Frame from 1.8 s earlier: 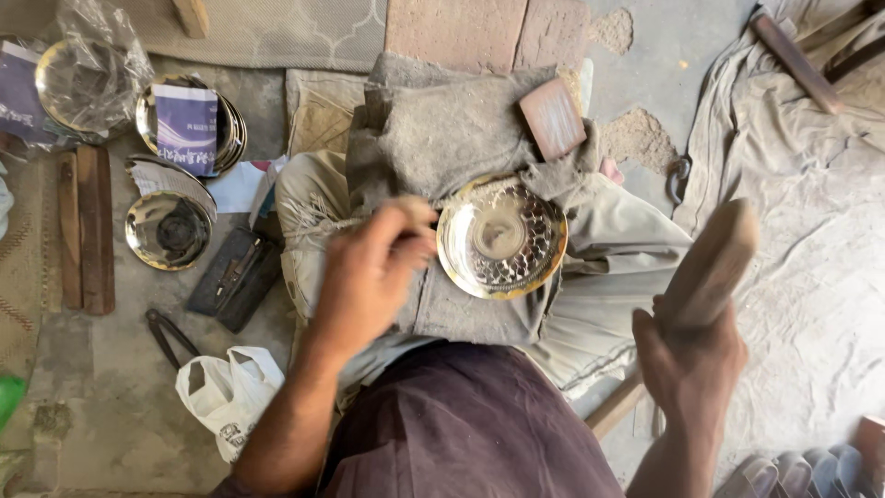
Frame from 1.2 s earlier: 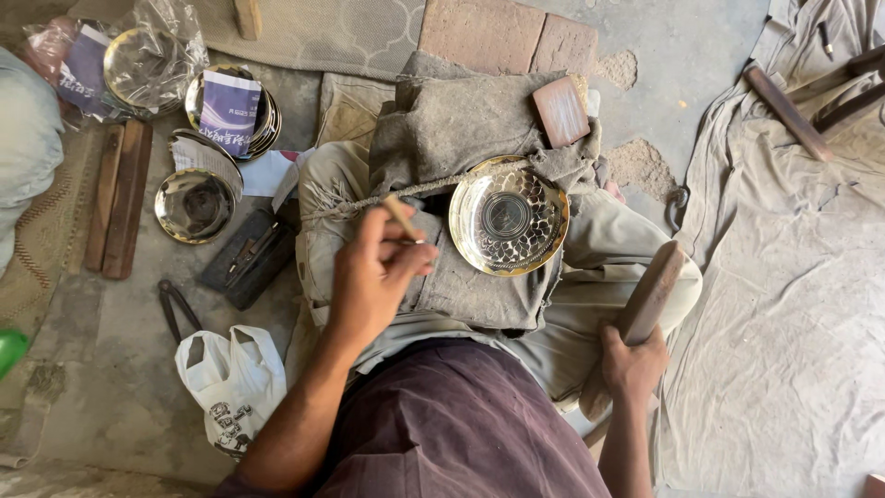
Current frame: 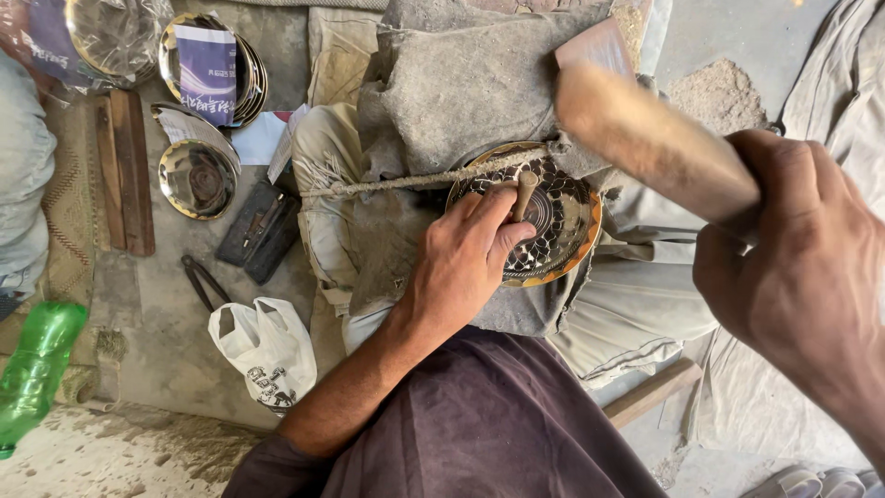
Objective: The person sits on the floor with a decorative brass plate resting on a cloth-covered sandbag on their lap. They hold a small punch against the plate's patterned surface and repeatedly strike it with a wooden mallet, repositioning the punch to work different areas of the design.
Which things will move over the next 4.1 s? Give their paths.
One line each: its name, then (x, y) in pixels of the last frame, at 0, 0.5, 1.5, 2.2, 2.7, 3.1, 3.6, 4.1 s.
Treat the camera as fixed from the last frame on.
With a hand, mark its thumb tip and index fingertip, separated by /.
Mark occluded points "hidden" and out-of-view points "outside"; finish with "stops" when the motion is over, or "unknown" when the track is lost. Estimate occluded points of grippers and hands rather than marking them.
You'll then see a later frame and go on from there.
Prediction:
wooden mallet stick: (684, 159) (653, 184) (690, 163) (736, 179) (766, 197) (659, 190) (734, 166) (651, 215)
right hand: (728, 203)/(748, 140) (738, 200)/(758, 147) (720, 195)/(725, 176) (731, 247)/(739, 207) (697, 257)/(714, 212) (735, 224)/(723, 161) (723, 223)/(713, 183) (732, 245)/(735, 201)

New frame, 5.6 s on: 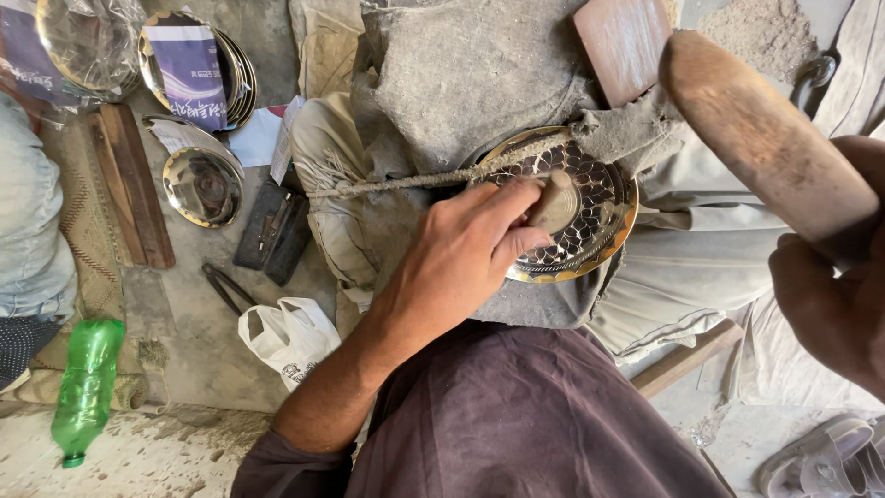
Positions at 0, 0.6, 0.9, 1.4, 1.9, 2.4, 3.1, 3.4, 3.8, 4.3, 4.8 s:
patterned brass plate: (555, 206) (555, 206) (555, 206) (555, 206) (555, 206) (538, 199) (528, 201) stops
small punch: (548, 195) (551, 193) (548, 196) (554, 194) (368, 186) (390, 160) (368, 180) (373, 212) (485, 210) (560, 184) (559, 188)
wooden mallet stick: (777, 155) (760, 159) (691, 197) (721, 196) (737, 268) (588, 340) (588, 340) (588, 340) (644, 329) outside (714, 140)
frayed cloth rope: (440, 178) (440, 178) (440, 178) (440, 178) (440, 178) (462, 160) (442, 179) (448, 185) stops
left hand: (547, 235)/(541, 195) (548, 239)/(536, 202) (547, 235)/(540, 189) (549, 236)/(543, 191) (406, 210)/(389, 195) (412, 196)/(400, 173) (400, 211)/(387, 189) (422, 238)/(397, 212) (512, 239)/(497, 187) (576, 215)/(554, 175) (577, 218)/(554, 187)
right hand: (791, 211)/(795, 163) (782, 221)/(808, 165) (779, 224)/(773, 172) (768, 234)/(776, 185) (693, 301)/(729, 283) (577, 216)/(602, 215) (651, 206)/(639, 210) (595, 278)/(621, 240) (603, 309)/(624, 275) (818, 230)/(880, 202) (796, 152)/(797, 95)

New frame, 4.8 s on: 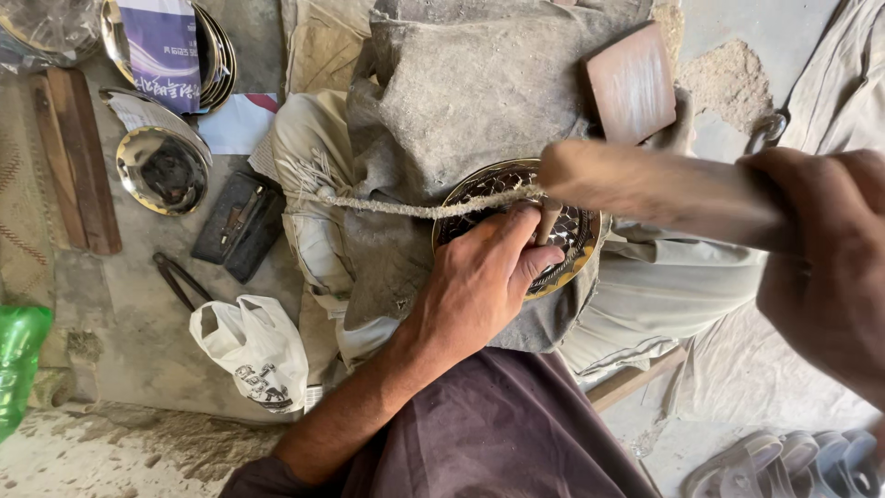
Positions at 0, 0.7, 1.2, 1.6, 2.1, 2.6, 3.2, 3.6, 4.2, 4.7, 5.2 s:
wooden mallet stick: (691, 196) (798, 142) (707, 209) (853, 155) (824, 167) (785, 186) (759, 206) (818, 193) (724, 209) (702, 226) (769, 199)
right hand: (759, 216)/(766, 167) (783, 221)/(763, 187) (800, 213)/(781, 175) (798, 235)/(778, 205) (780, 249)/(776, 207) (786, 258)/(786, 204) (765, 271)/(780, 233) (759, 254)/(759, 222) (770, 243)/(759, 193) (781, 275)/(769, 214) (780, 260)/(769, 231)

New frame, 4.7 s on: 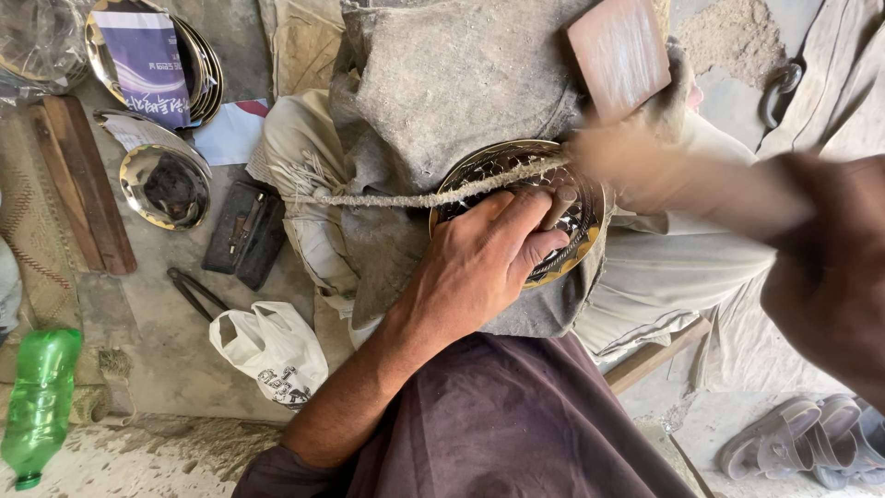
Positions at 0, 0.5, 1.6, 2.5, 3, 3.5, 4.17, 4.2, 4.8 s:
wooden mallet stick: (712, 187) (783, 149) (838, 139) (827, 161) (800, 163) (842, 156) (849, 156) (762, 180) (846, 167)
left hand: (564, 242)/(548, 211) (565, 240)/(553, 207) (564, 242)/(558, 203) (568, 244)/(564, 196) (566, 244)/(555, 209) (565, 243)/(557, 205) (563, 246)/(553, 211) (562, 247)/(551, 213) (561, 246)/(562, 200)
right hand: (802, 231)/(784, 166) (799, 214)/(785, 184) (790, 197)/(780, 185) (774, 235)/(783, 192) (788, 217)/(800, 174) (773, 211)/(779, 172) (774, 208)/(789, 179) (773, 208)/(787, 178) (740, 216)/(749, 207)

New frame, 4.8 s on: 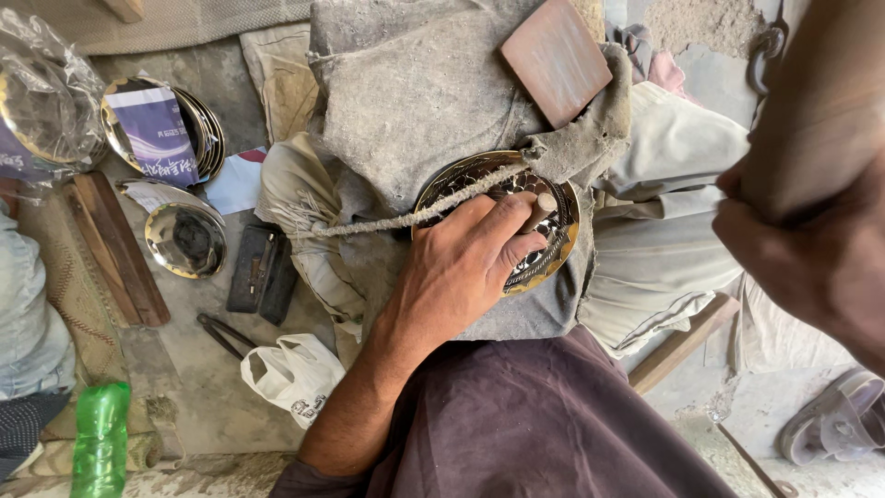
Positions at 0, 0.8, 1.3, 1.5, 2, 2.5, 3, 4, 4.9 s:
small punch: (539, 212) (535, 220) (541, 210) (539, 210) (540, 211) (538, 219) (549, 216) (412, 235) (372, 292)
wooden mallet stick: (816, 125) (712, 186) (811, 160) (814, 136) (818, 149) (671, 206) (713, 213) (690, 179) (709, 293)
left hand: (542, 244)/(535, 200) (543, 242)/(531, 205) (544, 239)/(536, 195) (541, 241)/(535, 197) (543, 243)/(537, 197) (542, 243)/(540, 200) (541, 246)/(545, 200) (429, 249)/(404, 230) (409, 307)/(386, 278)
right hand: (721, 189)/(728, 179) (760, 207)/(756, 168) (725, 213)/(749, 152) (735, 195)/(757, 156) (729, 207)/(743, 166) (730, 211)/(738, 170) (731, 266)/(746, 216) (594, 186)/(657, 142) (665, 270)/(682, 265)

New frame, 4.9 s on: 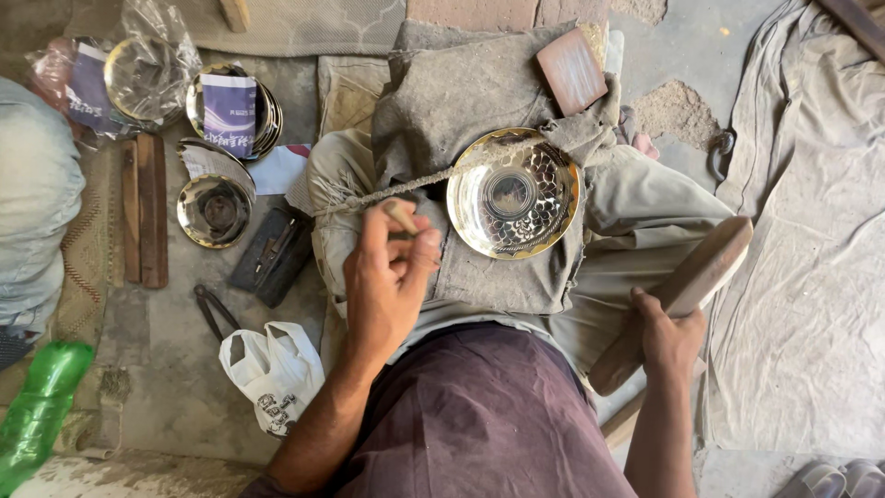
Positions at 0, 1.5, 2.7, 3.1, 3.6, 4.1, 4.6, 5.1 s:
small punch: (404, 220) (546, 189) (492, 188) (494, 186) (496, 189) stops
wooden mallet stick: (672, 304) (715, 167) (649, 114) (606, 138) (609, 152) (611, 132) (607, 154) (606, 164)
left hand: (432, 234)/(415, 214) (548, 213)/(542, 181) (513, 204)/(491, 198) (516, 204)/(493, 198) stops
right hand: (637, 280)/(651, 282) (707, 228)/(722, 187) (684, 180)/(679, 116) (681, 155)/(654, 94) (688, 151)/(657, 101) (682, 139)/(648, 93) (694, 175)/(660, 125) (686, 185)/(664, 138)

